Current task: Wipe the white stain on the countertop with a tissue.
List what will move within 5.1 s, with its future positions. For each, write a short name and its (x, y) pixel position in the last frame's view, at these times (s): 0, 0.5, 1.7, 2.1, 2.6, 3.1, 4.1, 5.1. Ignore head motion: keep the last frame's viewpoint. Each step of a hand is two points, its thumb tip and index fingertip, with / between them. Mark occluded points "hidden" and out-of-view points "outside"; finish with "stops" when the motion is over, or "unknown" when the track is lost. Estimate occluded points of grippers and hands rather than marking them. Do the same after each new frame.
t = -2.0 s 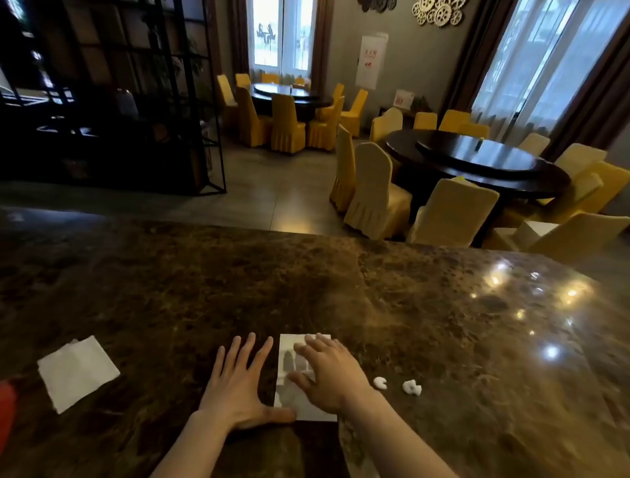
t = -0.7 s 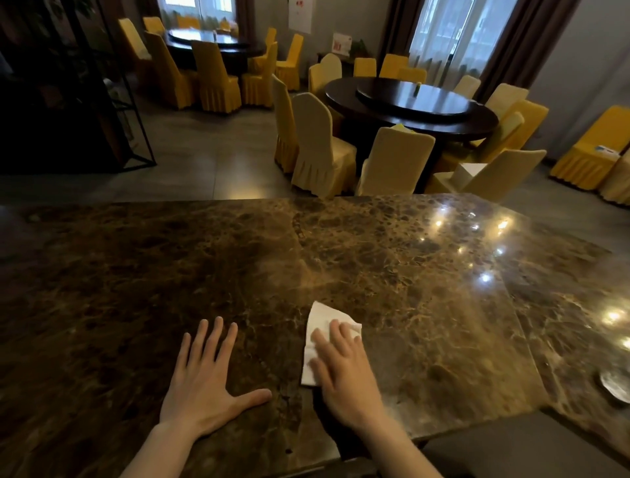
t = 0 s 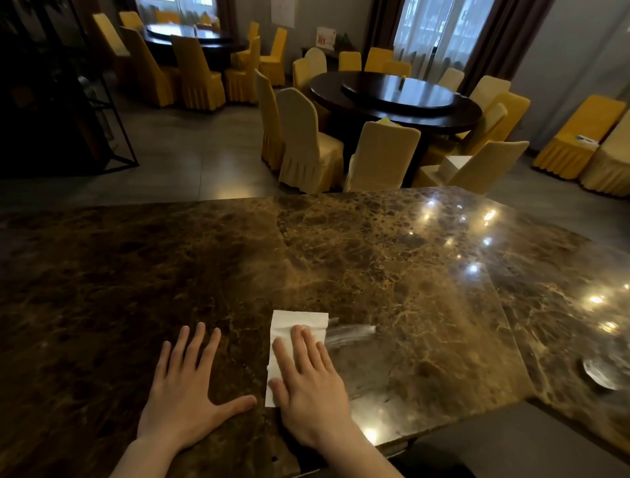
white paper tissue: (294, 349) (312, 341) (355, 317) (343, 327) (364, 320) (368, 318) (343, 305) (331, 336)
right hand: (273, 374)/(280, 335) (299, 363)/(305, 328) (367, 352)/(355, 316) (348, 364)/(336, 340) (367, 347)/(359, 333) (373, 348)/(365, 331) (338, 322)/(333, 318) (338, 363)/(339, 363)

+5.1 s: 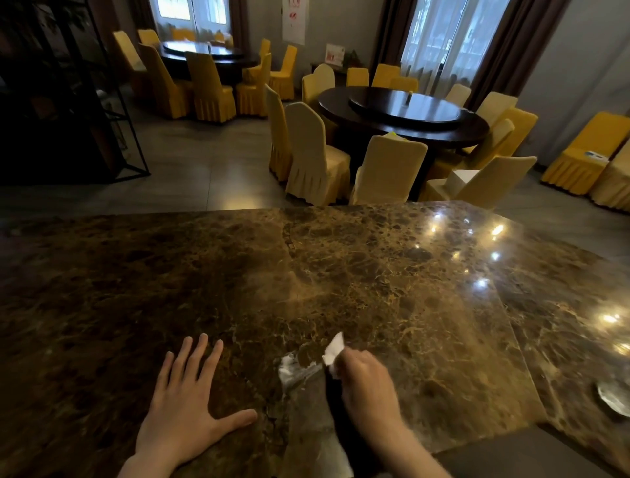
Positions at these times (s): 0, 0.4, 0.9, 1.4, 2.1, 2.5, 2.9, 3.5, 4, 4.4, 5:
white paper tissue: (335, 351) (337, 345) (253, 367) (278, 369) (377, 322) (364, 326) (340, 344) (371, 337) (332, 323) (313, 333) (319, 341)
right hand: (341, 380)/(342, 379) (339, 372)/(335, 375) (259, 393)/(245, 379) (278, 400)/(271, 389) (380, 343)/(371, 332) (363, 343)/(355, 337) (340, 361)/(337, 364) (369, 356)/(364, 356) (333, 337)/(325, 337) (314, 352)/(309, 351) (308, 370)/(302, 357)

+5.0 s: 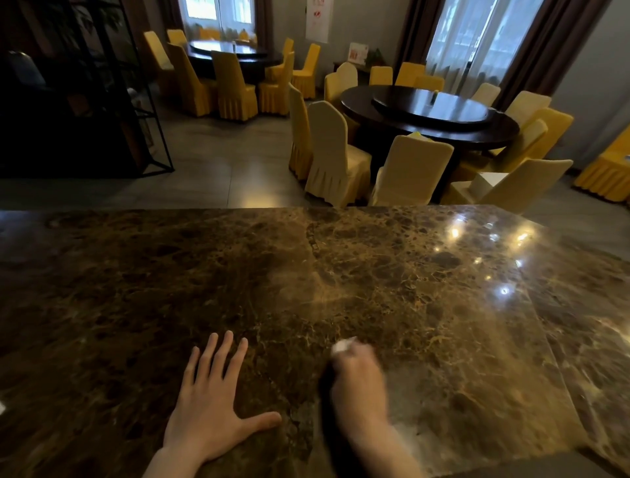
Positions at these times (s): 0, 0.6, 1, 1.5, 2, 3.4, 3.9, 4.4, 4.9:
white paper tissue: (344, 346) (309, 367) (386, 332) (427, 334) (360, 347) (350, 338) (383, 321) hidden hidden
right hand: (332, 374)/(326, 361) (303, 399)/(297, 386) (382, 350)/(376, 344) (433, 360)/(424, 354) (361, 364)/(355, 345) (352, 353)/(345, 353) (389, 326)/(382, 320) (393, 344)/(383, 346) (389, 358)/(382, 362)

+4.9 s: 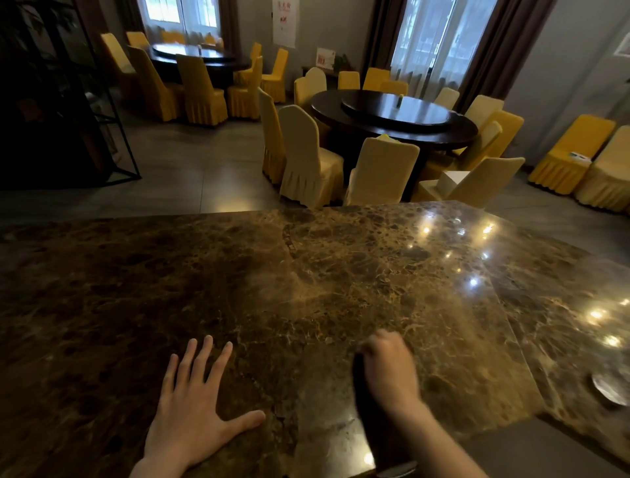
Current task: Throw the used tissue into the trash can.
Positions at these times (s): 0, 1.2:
right hand: (367, 348)/(361, 353) outside

